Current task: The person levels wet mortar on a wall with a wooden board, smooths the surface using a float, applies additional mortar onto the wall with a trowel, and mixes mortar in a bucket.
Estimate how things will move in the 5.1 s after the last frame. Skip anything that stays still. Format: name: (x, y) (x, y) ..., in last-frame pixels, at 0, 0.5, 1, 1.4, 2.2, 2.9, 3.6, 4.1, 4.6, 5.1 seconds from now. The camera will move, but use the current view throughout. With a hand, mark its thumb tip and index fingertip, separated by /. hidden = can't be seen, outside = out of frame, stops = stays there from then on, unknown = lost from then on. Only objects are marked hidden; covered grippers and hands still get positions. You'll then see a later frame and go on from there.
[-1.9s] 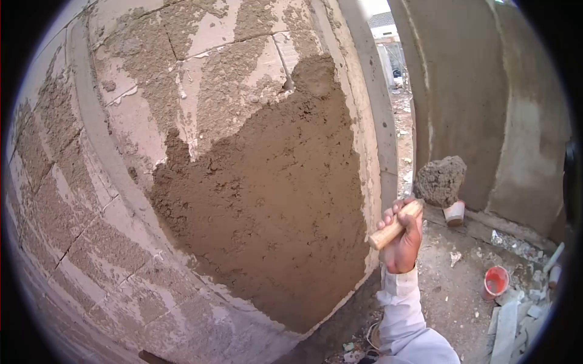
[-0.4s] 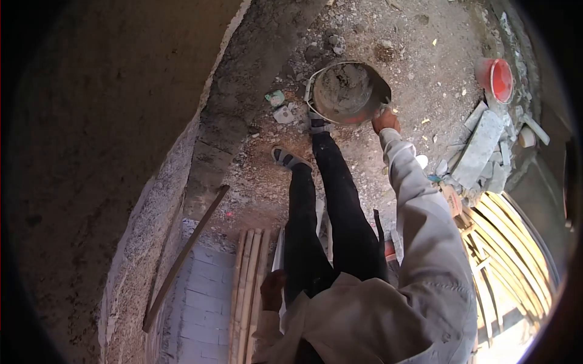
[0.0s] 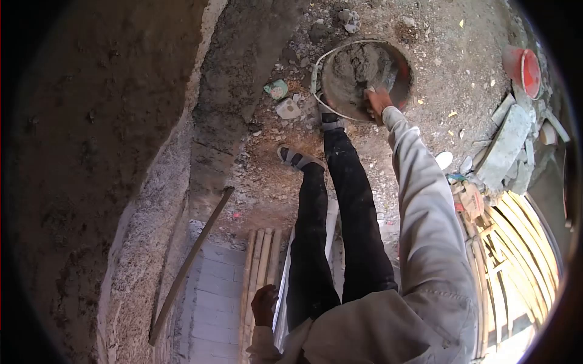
steel trowel with wooden handle: (364, 80) (470, 223) hidden hidden (359, 156) (359, 93) hidden hidden hidden (421, 138)
left hand: (271, 293)/(270, 287) (252, 319)/(250, 313) unknown
right hand: (364, 91)/(366, 98) (440, 260)/(431, 250) unknown

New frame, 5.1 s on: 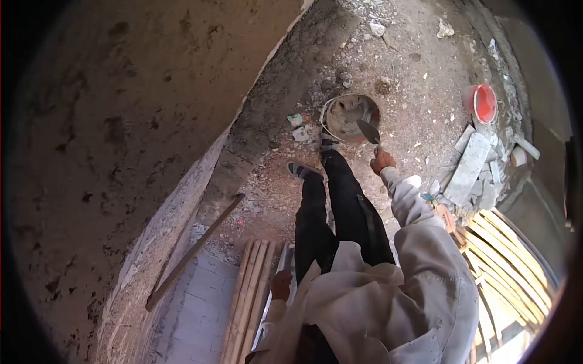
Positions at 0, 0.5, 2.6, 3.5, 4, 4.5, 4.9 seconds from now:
steel trowel with wooden handle: (374, 140) (353, 117) hidden (354, 103) (368, 116) (352, 126) (385, 180)
left hand: (289, 275)/(288, 271) (286, 232)/(286, 230) unknown
right hand: (374, 158)/(377, 150) (351, 121)/(355, 124) unknown

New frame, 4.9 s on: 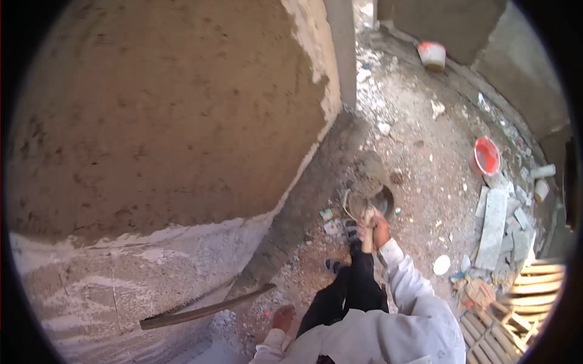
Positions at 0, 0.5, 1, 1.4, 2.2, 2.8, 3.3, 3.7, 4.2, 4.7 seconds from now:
steel trowel with wooden handle: (368, 196) hidden hidden (270, 217) (365, 208) (369, 203) hidden hidden (214, 252) (377, 191)
left hand: (293, 311)/(293, 308) (250, 281)/(250, 276) (242, 293)/(240, 289) (272, 313)/(270, 309) (314, 295)/(314, 295) (286, 317)/(287, 313) (255, 296)/(254, 292) (241, 289)/(240, 285) (271, 323)/(270, 319) (312, 312)/(311, 309)

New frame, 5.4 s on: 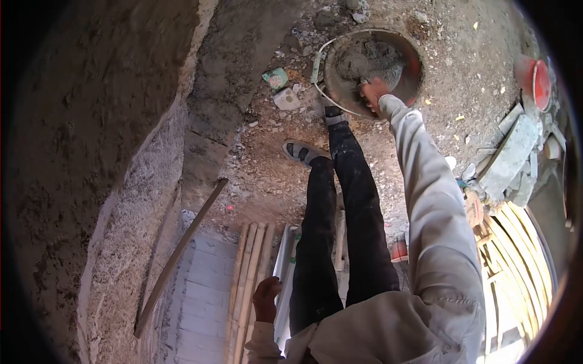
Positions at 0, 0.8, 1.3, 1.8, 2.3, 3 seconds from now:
steel trowel with wooden handle: (361, 78) hidden hidden hidden (252, 313) (382, 90)
left hand: (277, 287)/(275, 280) (247, 312)/(244, 306) (174, 335)/(172, 329) unknown

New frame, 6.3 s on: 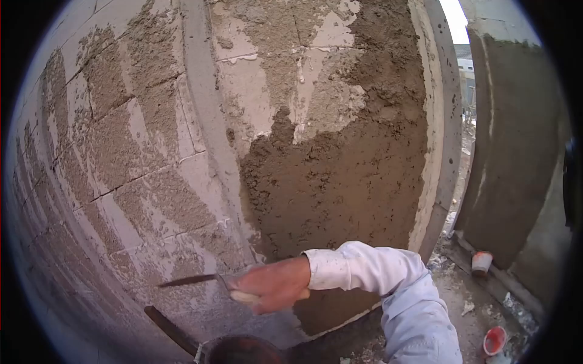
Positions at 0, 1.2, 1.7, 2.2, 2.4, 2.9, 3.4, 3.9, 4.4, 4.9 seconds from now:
steel trowel with wooden handle: (219, 279) outside (315, 331) (356, 124) (186, 297) outside outside outside (348, 245) (126, 313)
mortar-coated bucket with wire handle: (241, 353) outside outside outside outside outside outside outside outside outside
left hand: outside/(206, 361) outside outside outside outside outside outside outside outside outside
right hand: (257, 305)/(252, 295) outside (273, 349)/(289, 332) (324, 142)/(339, 139) (197, 328)/(192, 307) outside outside outside (276, 199)/(305, 206) (142, 344)/(138, 329)

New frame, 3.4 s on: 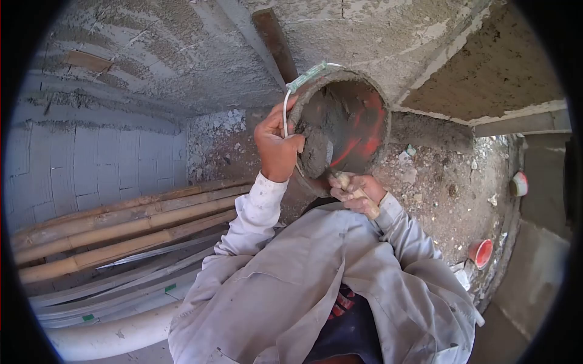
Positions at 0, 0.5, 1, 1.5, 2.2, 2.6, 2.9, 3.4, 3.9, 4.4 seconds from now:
steel trowel with wooden handle: (332, 171) (503, 103) hidden hidden (324, 128) (319, 156) (300, 157) (435, 108) hidden (441, 62)
mortar-coated bucket with wire handle: (335, 127) (328, 125) (321, 121) (332, 122) (316, 136) (306, 121) (312, 122) (311, 110) (317, 107) (312, 118)
left hand: (297, 139)/(297, 127) (288, 143)/(273, 107) (272, 142)/(270, 136) (283, 133)/(271, 114) (278, 146)/(281, 128) (270, 148)/(258, 146) (266, 134)/(268, 109) (263, 121)/(254, 85) (269, 121)/(255, 94) (259, 128)/(252, 111)
right hand: (353, 188)/(339, 186) (501, 161)/(491, 136) unknown

